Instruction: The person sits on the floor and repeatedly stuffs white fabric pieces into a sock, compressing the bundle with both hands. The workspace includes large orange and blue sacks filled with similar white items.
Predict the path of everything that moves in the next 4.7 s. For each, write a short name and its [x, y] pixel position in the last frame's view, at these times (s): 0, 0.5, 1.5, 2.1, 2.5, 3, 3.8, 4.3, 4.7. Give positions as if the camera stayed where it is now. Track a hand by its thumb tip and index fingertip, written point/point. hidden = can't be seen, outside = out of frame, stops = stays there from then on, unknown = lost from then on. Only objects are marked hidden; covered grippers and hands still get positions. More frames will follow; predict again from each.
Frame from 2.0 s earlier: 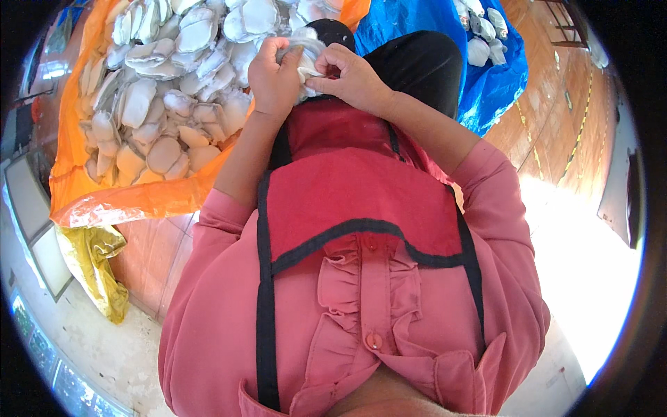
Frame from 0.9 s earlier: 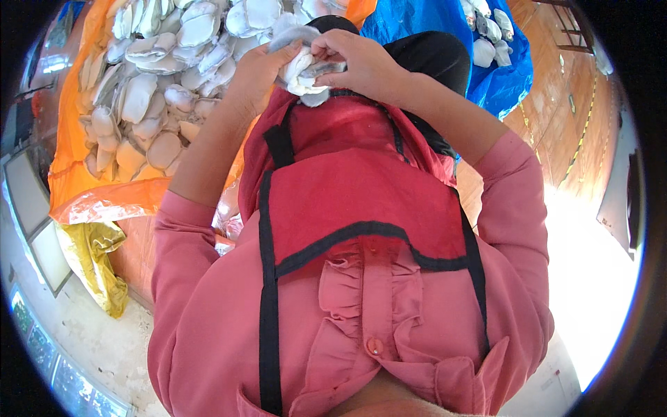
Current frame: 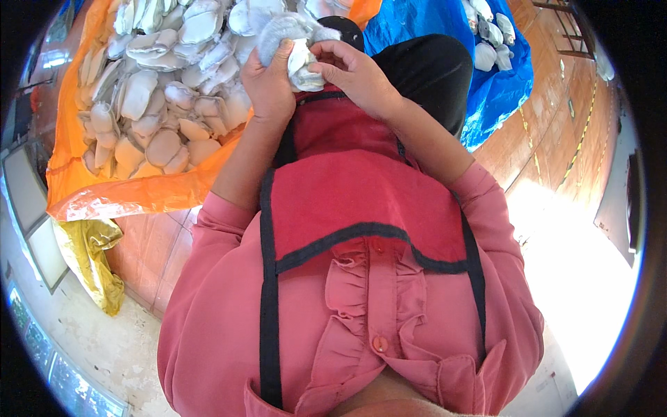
gray and white plush toy skin: [296, 52] [296, 54] [304, 53] [305, 51] [320, 54] [308, 44] [309, 79] [313, 62] [321, 87]
left hand: [284, 44]/[284, 35] [286, 43]/[283, 36] [289, 40]/[291, 33] [303, 42]/[283, 49] [338, 65]/[320, 61] [309, 30]/[280, 36] [302, 31]/[308, 51] [331, 79]/[295, 33] [324, 99]/[319, 40]
right hand: [310, 68]/[307, 56] [302, 69]/[308, 67] [311, 81]/[306, 68] [319, 60]/[314, 61] [325, 71]/[322, 70] [319, 53]/[316, 53] [321, 87]/[320, 62] [316, 49]/[321, 47] [332, 51]/[335, 58]

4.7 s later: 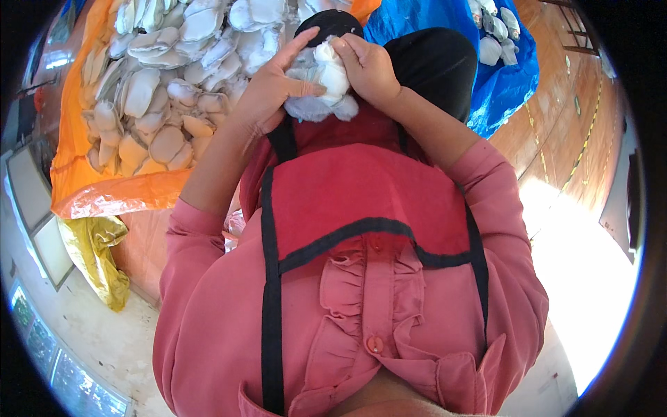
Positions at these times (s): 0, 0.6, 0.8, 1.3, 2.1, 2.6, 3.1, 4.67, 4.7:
gray and white plush toy skin: [321, 81] [316, 92] [318, 98] [311, 70] [334, 67] [329, 69] [336, 105] [322, 98] [323, 97]
left hand: [324, 94]/[318, 35] [313, 89]/[315, 54] [318, 106]/[320, 53] [307, 92]/[305, 21] [326, 86]/outside [308, 74]/[330, 2] [319, 123]/[353, 47] [311, 111]/[323, 67] [313, 110]/[324, 66]
right hand: [332, 45]/[336, 52] [343, 85]/[333, 62] [342, 88]/[333, 66] [338, 71]/[334, 47] [347, 35]/[348, 33] [368, 60]/[369, 44] [367, 111]/[360, 66] [340, 106]/[346, 100] [338, 105]/[348, 98]

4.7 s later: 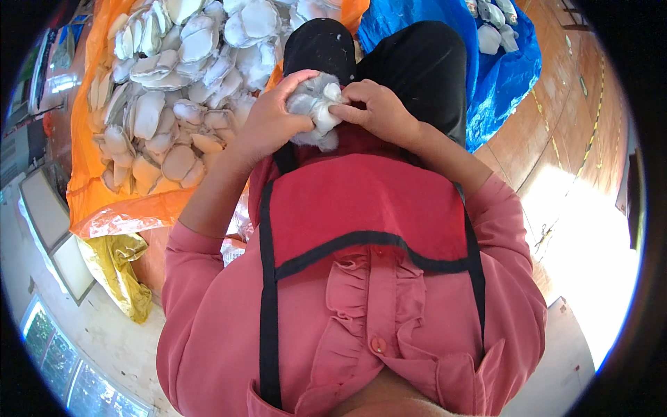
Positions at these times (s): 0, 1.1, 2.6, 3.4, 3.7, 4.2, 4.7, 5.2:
gray and white plush toy skin: [318, 108] [333, 108] [330, 110] [323, 105] [329, 99] [327, 83] [334, 67] [323, 71]
left hand: [309, 123]/[315, 77] [337, 115]/[330, 83] [320, 99]/[308, 101] [302, 82]/[294, 76] [302, 63]/[298, 61] [287, 50]/[297, 51] [296, 63]/[309, 62] [315, 80]/[294, 61]
right hand: [333, 115]/[344, 106] [342, 106]/[345, 94] [351, 111]/[351, 101] [350, 113]/[340, 116] [355, 89]/[350, 110] [354, 61]/[341, 68] [350, 74]/[350, 47] [354, 69]/[333, 62]

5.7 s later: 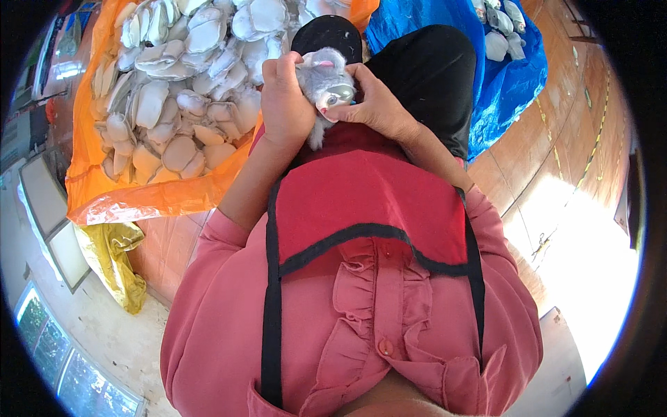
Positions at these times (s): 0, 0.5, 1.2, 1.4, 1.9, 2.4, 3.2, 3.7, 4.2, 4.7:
gray and white plush toy skin: [326, 85] [331, 79] [335, 83] [335, 79] [329, 85] [341, 92] [324, 85] [329, 78] [329, 77] [324, 89]
left hand: [316, 85]/[299, 59] [313, 92]/[307, 65] [326, 111]/[325, 88] [325, 107]/[322, 81] [349, 122]/[357, 110] [331, 98]/[317, 74] [300, 91]/[308, 82] [313, 84]/[318, 80] [313, 77]/[317, 63] [312, 88]/[324, 71]
right hand: [326, 114]/[337, 77] [336, 109]/[350, 65] [351, 90]/[353, 68] [349, 85]/[353, 67] [333, 88]/[340, 78] [336, 84]/[348, 77] [347, 98]/[349, 83] [344, 89]/[348, 68] [342, 88]/[348, 68] [338, 96]/[346, 89]

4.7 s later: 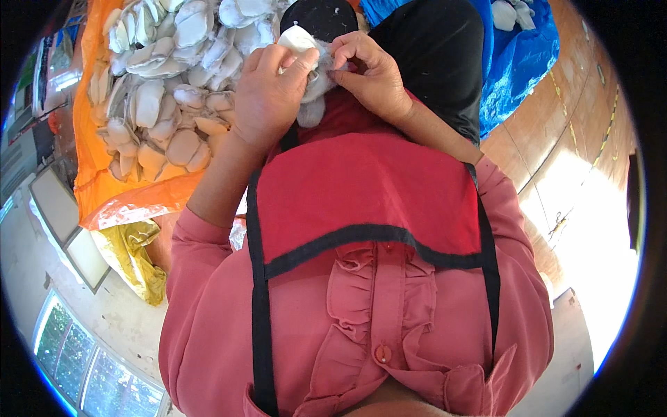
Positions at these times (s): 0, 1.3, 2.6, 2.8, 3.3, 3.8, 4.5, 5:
gray and white plush toy skin: [315, 71] [330, 66] [324, 87] [324, 84] [327, 86] [328, 90] [314, 91] [312, 82]
left hand: [302, 71]/[311, 52] [329, 57]/[332, 39] [307, 83]/[320, 67] [304, 82]/[321, 64] [311, 100]/[325, 83] [313, 100]/[328, 81] [292, 87]/[302, 73] [286, 69]/[290, 57]
right hand: [332, 76]/[339, 69] [338, 63]/[335, 46] [333, 85]/[318, 63] [337, 83]/[320, 61] [337, 98]/[334, 67] [341, 104]/[328, 65] [332, 86]/[314, 67] [322, 70]/[316, 56]

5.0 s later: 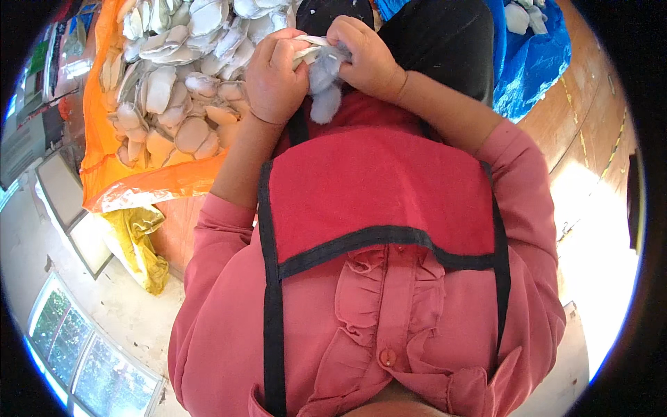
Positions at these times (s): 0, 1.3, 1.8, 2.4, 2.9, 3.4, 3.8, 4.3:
gray and white plush toy skin: [324, 69] [341, 47] [341, 49] [338, 49] [339, 43] [337, 37] [348, 40] [345, 41]
left hand: [298, 55]/[302, 43] [322, 49]/[315, 44] [324, 47]/[316, 46] [307, 38]/[302, 37] [312, 30]/[303, 32] [319, 33]/[310, 36] [335, 39]/[328, 41] [343, 67]/[343, 47]
right hand: [335, 58]/[329, 43] [349, 52]/[356, 32] [350, 48]/[353, 34] [353, 45]/[351, 34] [361, 34]/[365, 27] [347, 66]/[353, 50] [355, 71]/[362, 51] [357, 62]/[346, 59]

